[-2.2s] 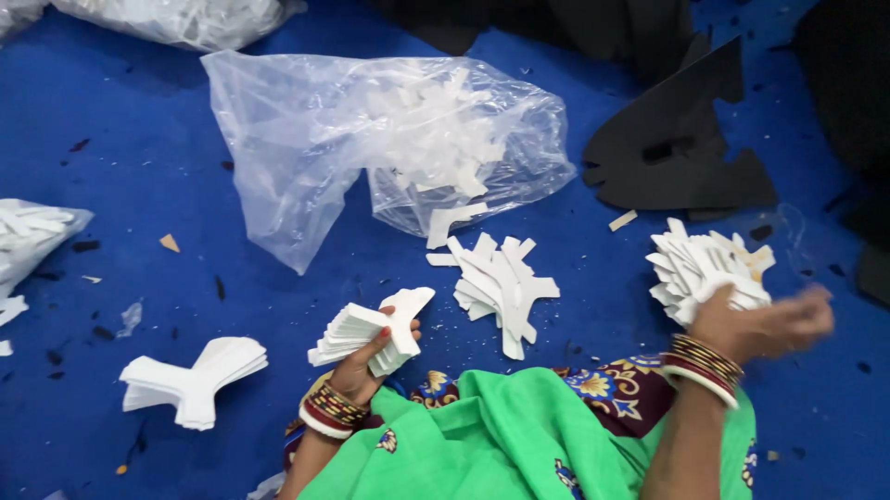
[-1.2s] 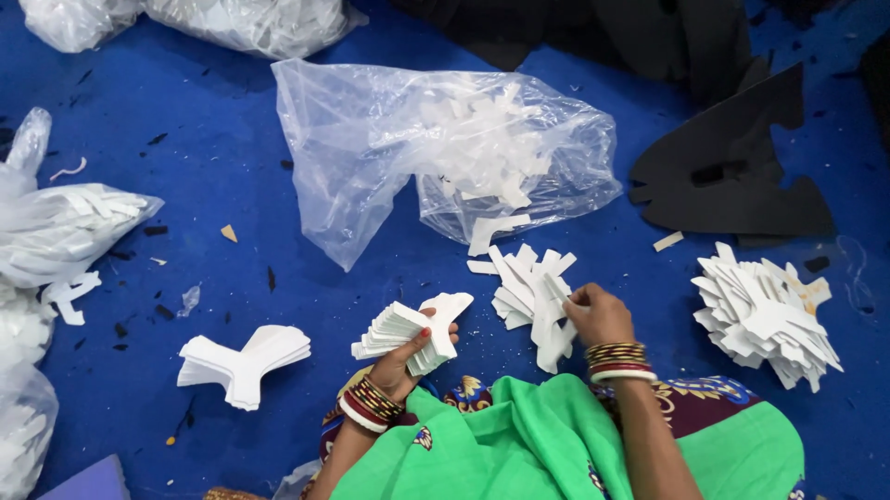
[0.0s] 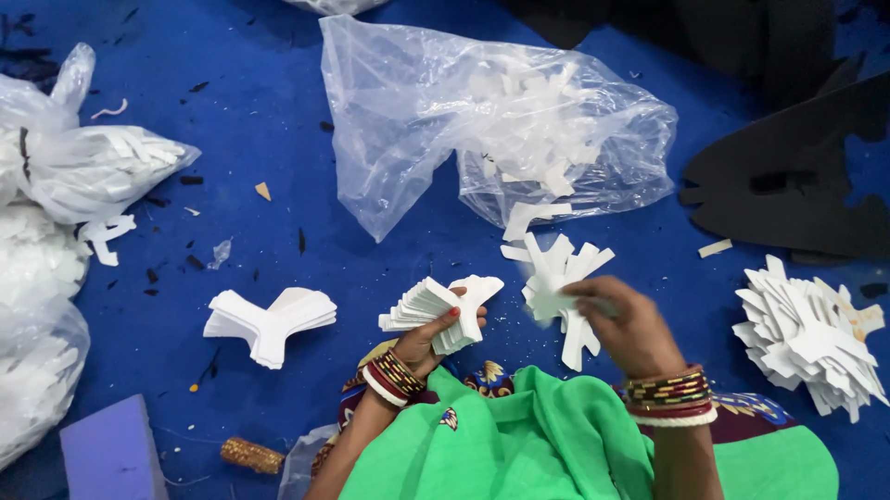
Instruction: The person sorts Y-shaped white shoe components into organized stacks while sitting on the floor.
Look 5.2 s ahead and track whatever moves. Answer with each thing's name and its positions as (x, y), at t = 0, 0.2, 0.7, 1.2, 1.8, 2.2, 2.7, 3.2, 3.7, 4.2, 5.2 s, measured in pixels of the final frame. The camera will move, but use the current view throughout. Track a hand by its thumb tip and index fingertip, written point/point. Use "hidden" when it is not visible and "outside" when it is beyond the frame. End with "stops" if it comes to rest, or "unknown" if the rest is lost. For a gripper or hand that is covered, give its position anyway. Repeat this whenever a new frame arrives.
white Y-shaped piece: (553, 294) (482, 328) (465, 307) hidden hidden hidden hidden hidden hidden hidden hidden
white Y-shaped piece: hidden hidden hidden (574, 304) (582, 318) (579, 323) (817, 340) hidden hidden hidden hidden
white Y-shaped piece: hidden hidden hidden hidden hidden hidden (570, 314) (570, 320) (471, 303) hidden hidden
white Y-shaped piece: hidden hidden hidden hidden hidden hidden hidden hidden (568, 285) (563, 281) (634, 265)
right hand: (588, 299)/(580, 283) (505, 317)/(490, 308) (500, 316)/(503, 288) (587, 326)/(588, 299) (589, 329)/(601, 306) (600, 325)/(613, 319) (766, 343)/(785, 361) (579, 330)/(585, 312) (479, 314)/(481, 310) (556, 311)/(569, 281) (625, 295)/(634, 285)

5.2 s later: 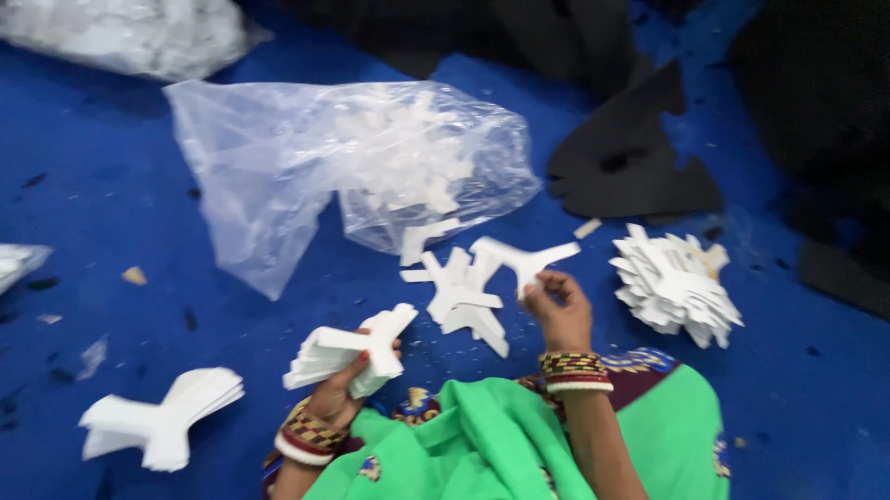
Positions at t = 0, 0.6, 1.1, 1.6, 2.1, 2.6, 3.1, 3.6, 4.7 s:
white Y-shaped piece: (453, 293) (453, 293) (463, 293) (390, 346) hidden hidden hidden hidden hidden
white Y-shaped piece: hidden hidden hidden hidden (478, 304) (482, 298) (479, 296) (496, 296) hidden
right hand: (526, 294)/(532, 281) (510, 295)/(511, 288) (471, 310)/(475, 293) (410, 347)/(393, 331) (478, 331)/(480, 304) (482, 318)/(478, 276) (486, 313)/(471, 299) (506, 303)/(516, 292) (482, 321)/(492, 306)

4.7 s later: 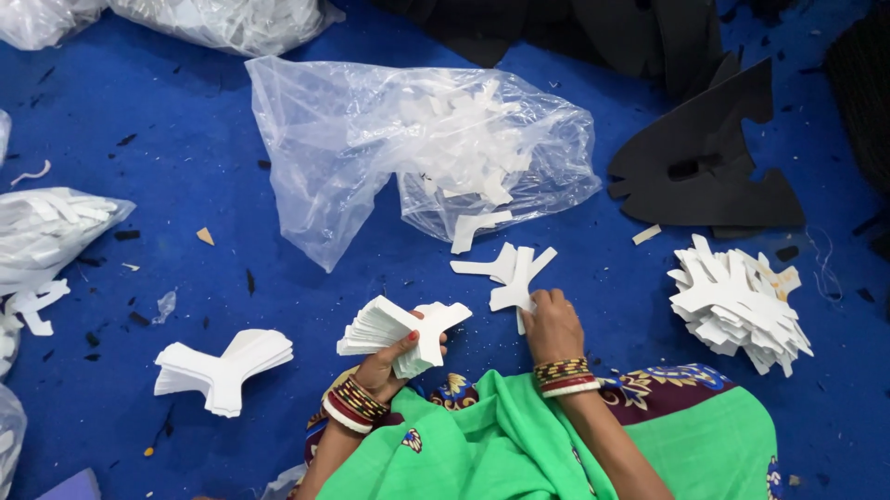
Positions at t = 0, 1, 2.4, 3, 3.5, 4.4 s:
white Y-shaped piece: (519, 292) (556, 324) hidden hidden hidden hidden
white Y-shaped piece: hidden (529, 310) (503, 322) (549, 306) (662, 276) hidden
right hand: (521, 315)/(533, 301) (568, 328)/(564, 333) (491, 321)/(496, 308) (550, 314)/(553, 305) (675, 283)/(691, 270) (516, 314)/(528, 292)

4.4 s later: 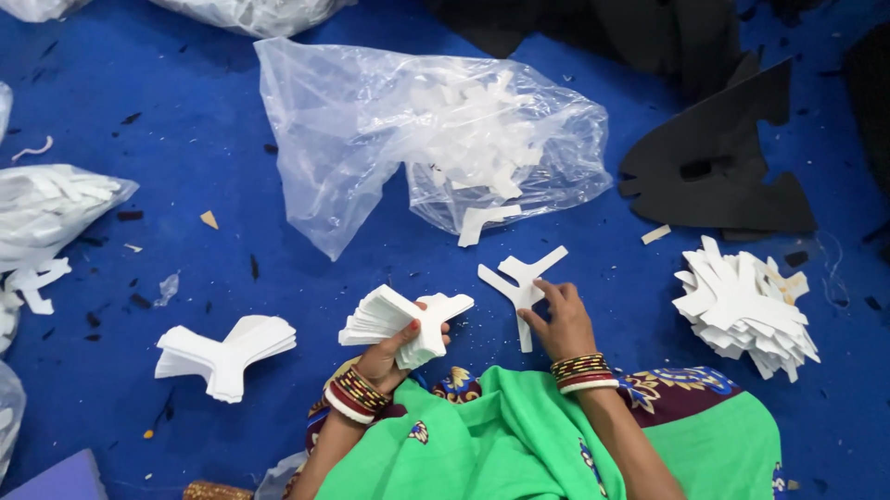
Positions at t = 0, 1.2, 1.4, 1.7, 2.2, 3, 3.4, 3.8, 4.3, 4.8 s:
white Y-shaped piece: (523, 297) (514, 323) (516, 297) stops
white Y-shaped piece: (527, 272) (527, 272) (533, 272) (546, 270) (577, 280) (551, 270) (589, 272) (662, 264) (725, 294) hidden
right hand: (523, 311)/(535, 290) (507, 338)/(516, 335) (511, 275)/(520, 256) (530, 260)/(532, 241) (574, 288)/(572, 287) (556, 280)/(556, 264) (596, 278)/(605, 273) (669, 276)/(678, 276) (696, 303)/(749, 299) (538, 306)/(536, 291)

